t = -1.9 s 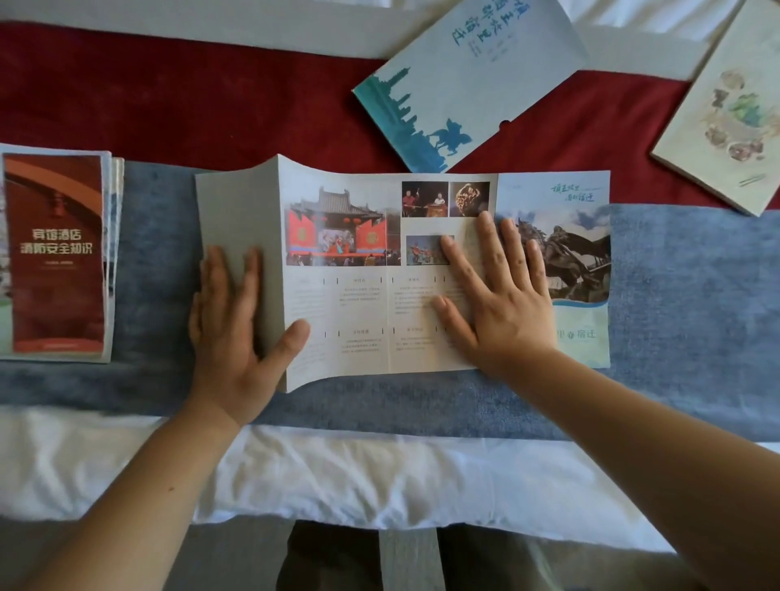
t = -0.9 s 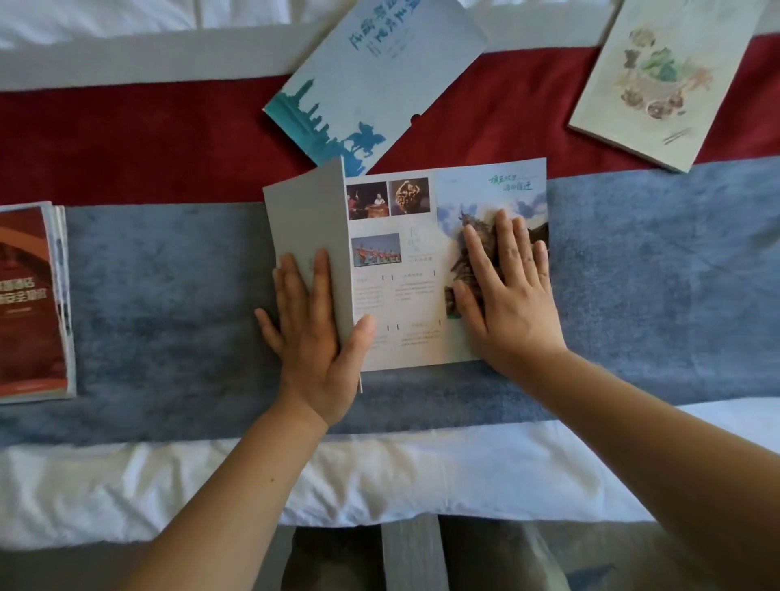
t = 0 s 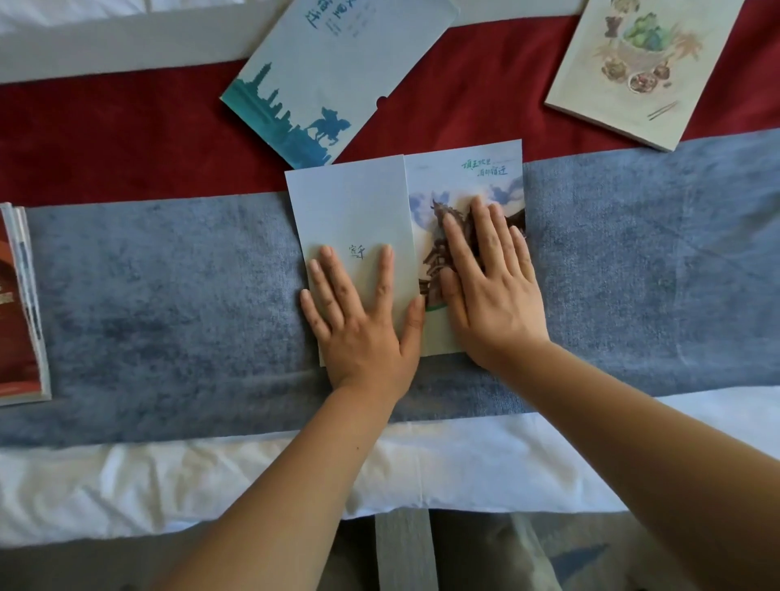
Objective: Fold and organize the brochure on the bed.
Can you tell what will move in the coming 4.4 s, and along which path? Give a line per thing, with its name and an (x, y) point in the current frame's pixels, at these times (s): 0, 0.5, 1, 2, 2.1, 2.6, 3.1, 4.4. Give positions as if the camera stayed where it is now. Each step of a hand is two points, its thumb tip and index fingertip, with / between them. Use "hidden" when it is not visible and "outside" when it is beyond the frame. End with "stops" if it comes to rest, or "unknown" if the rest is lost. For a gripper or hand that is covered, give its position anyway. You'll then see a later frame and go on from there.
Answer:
fold-out brochure with horse statue cover: (414, 253) (376, 266) (290, 276) (149, 297) (132, 299) outside outside outside
left hand: (414, 299)/(376, 250) (409, 293)/(335, 239) (348, 290)/(320, 242) (238, 320)/(199, 277) (216, 316)/(191, 279) outside outside (52, 330)/(15, 298)
right hand: (452, 265)/(460, 212) (451, 262)/(465, 209) (361, 273)/(370, 216) (271, 308)/(267, 253) (260, 310)/(259, 256) (97, 324)/(92, 265) (21, 327)/outside (58, 278)/(37, 251)

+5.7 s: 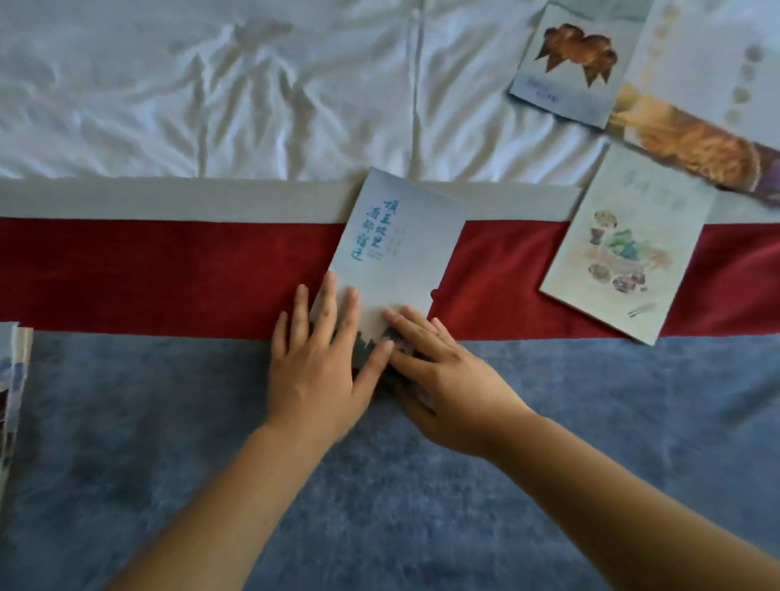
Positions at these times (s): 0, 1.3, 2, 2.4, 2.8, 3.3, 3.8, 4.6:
fold-out food brochure with crab cover: (664, 91) (664, 91) (619, 112) (549, 181) (502, 239) (366, 273) (355, 286) (300, 288)
light blue brochure sleeve with teal skyline: (388, 283) (213, 301) stops
left hand: (385, 342)/(349, 287) (596, 165)/(612, 101) (565, 222)/(567, 168) (475, 318)/(478, 261) (377, 387)/(371, 325) (289, 516)/(270, 440) (233, 354)/(248, 316) (334, 502)/(336, 473)
right hand: (402, 381)/(381, 341) (612, 181)/(631, 158) (594, 219)/(602, 187) (516, 306)/(517, 266) (417, 378)/(414, 333) (323, 436)/(299, 405) (311, 418)/(303, 408) (309, 345)/(324, 288)

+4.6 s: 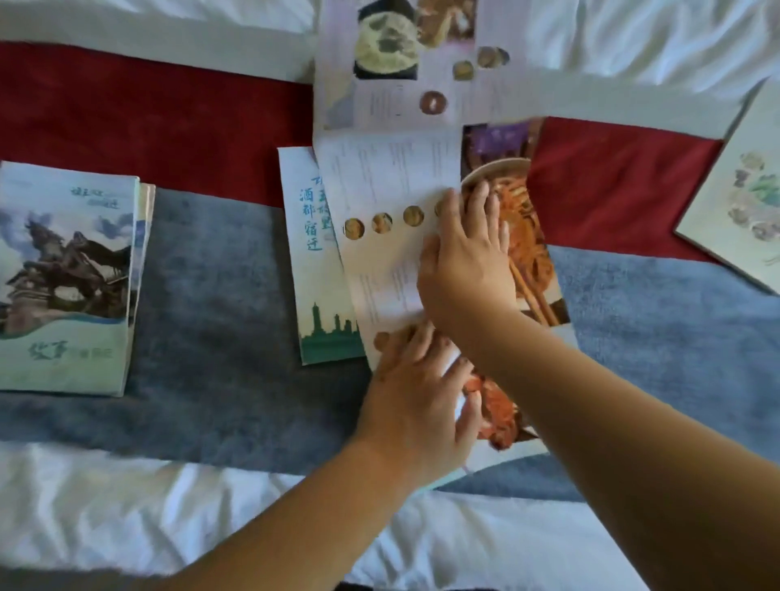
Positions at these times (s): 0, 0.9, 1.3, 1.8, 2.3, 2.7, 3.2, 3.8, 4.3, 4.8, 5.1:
fold-out food brochure with crab cover: (427, 183) (426, 240) (440, 278) (440, 294) (400, 308) (410, 304) (426, 302) (486, 295) (556, 284) (588, 280) (619, 280)
left hand: (467, 391)/(458, 369) (460, 349)/(447, 285) (380, 312)/(369, 256) (286, 335)/(253, 271) (288, 332)/(255, 269) (236, 319)/(186, 262) (273, 318)/(224, 256) (294, 311)/(244, 251) (353, 303)/(302, 239) (382, 308)/(348, 237) (444, 290)/(409, 217)
right hand: (440, 239)/(459, 182) (471, 205)/(478, 157) (474, 225)/(474, 180) (435, 261)/(464, 208) (268, 302)/(294, 227) (343, 305)/(353, 244) (350, 303)/(356, 245) (498, 300)/(493, 252) (492, 300)/(485, 250) (428, 333)/(435, 263) (496, 291)/(497, 235)

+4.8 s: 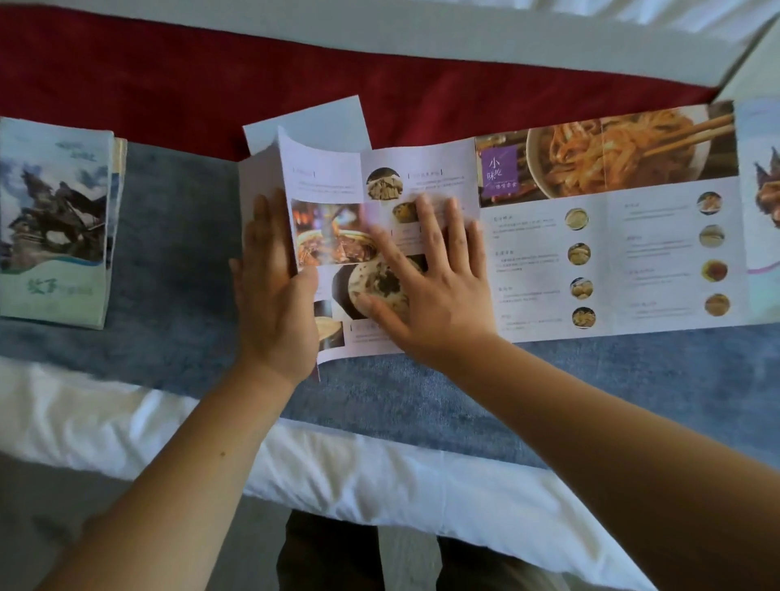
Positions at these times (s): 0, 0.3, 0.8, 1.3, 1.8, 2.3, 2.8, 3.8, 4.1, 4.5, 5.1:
fold-out food brochure with crab cover: (512, 238) (548, 240) (596, 238) (504, 246) (347, 270) (323, 263) (348, 261) (444, 256) (445, 252) (460, 259) (464, 253)
left hand: (307, 258)/(283, 189) (372, 244)/(341, 170) (473, 248)/(444, 174) (383, 253)/(353, 190) (233, 285)/(198, 227) (210, 281)/(168, 225) (245, 279)/(204, 227) (409, 276)/(360, 209) (430, 270)/(377, 207) (448, 274)/(416, 210) (442, 268)/(421, 210)
right hand: (369, 289)/(382, 221) (440, 251)/(447, 194) (491, 245)/(525, 177) (457, 247)/(451, 193) (342, 282)/(353, 210) (317, 274)/(329, 206) (409, 258)/(437, 198) (498, 263)/(519, 203) (506, 256)/(521, 201) stops

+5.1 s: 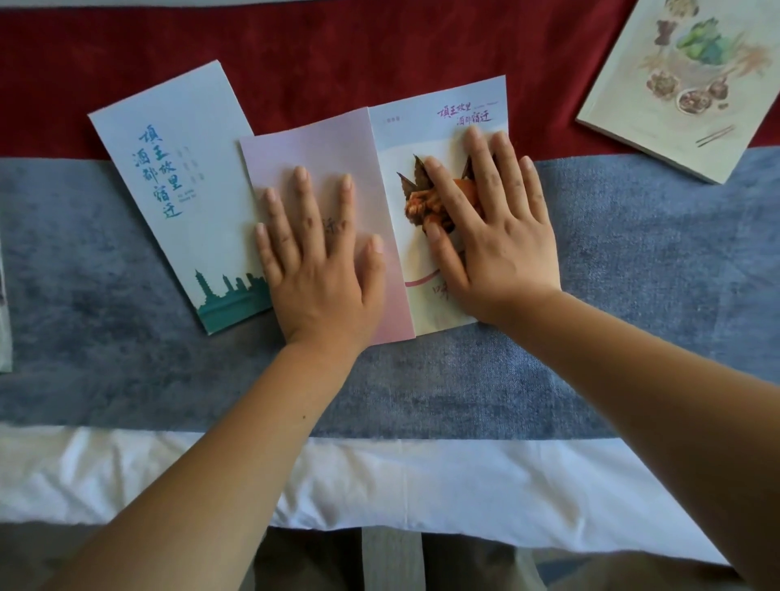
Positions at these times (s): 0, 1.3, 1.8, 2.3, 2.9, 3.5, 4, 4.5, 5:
fold-out food brochure with crab cover: (390, 222) (269, 229) (248, 245) (248, 240) (56, 203) (36, 235) (47, 239) (40, 242) (51, 241)
left hand: (371, 242)/(335, 181) (162, 246)/(101, 184) (135, 282)/(131, 229) (242, 343)/(155, 267) (25, 347)/outside outside outside outside outside
right hand: (437, 216)/(443, 150) (209, 264)/(199, 198) (176, 275)/(161, 222) (191, 262)/(166, 223) outside outside outside outside outside

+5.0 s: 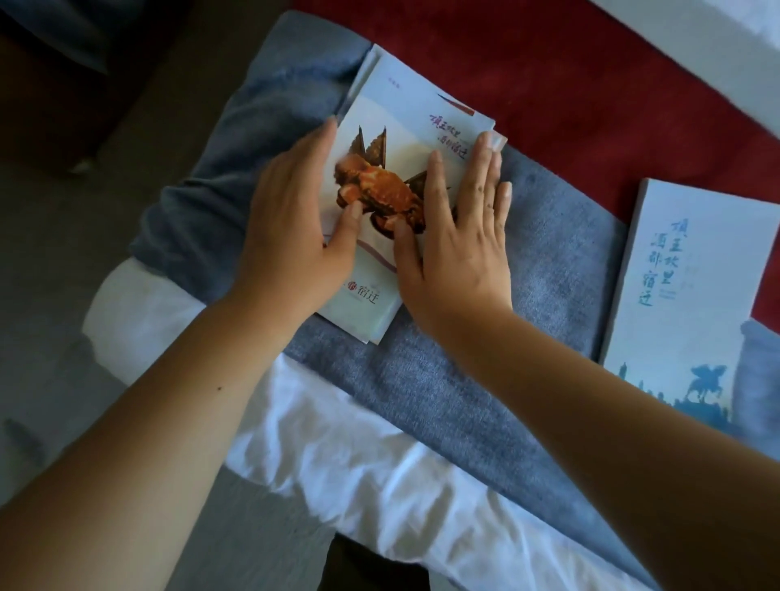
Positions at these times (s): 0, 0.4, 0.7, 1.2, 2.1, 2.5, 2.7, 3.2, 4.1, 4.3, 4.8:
fold-out food brochure with crab cover: (384, 195) (380, 192) (360, 186) (314, 177) stops
light blue brochure sleeve with teal skyline: (689, 311) (689, 311) (689, 311) (689, 311) outside outside outside (693, 279) (638, 265) stops
left hand: (353, 201)/(321, 125) (375, 275)/(343, 200) (374, 286)/(371, 212) (708, 475)/(711, 341) outside outside outside outside/(772, 330) (706, 399)/(685, 317) (706, 399)/(683, 313) (705, 406)/(689, 302)
right hand: (406, 216)/(445, 148) (401, 216)/(423, 152) (415, 223)/(430, 157) outside outside outside outside outside (752, 361)/outside (743, 351)/outside outside

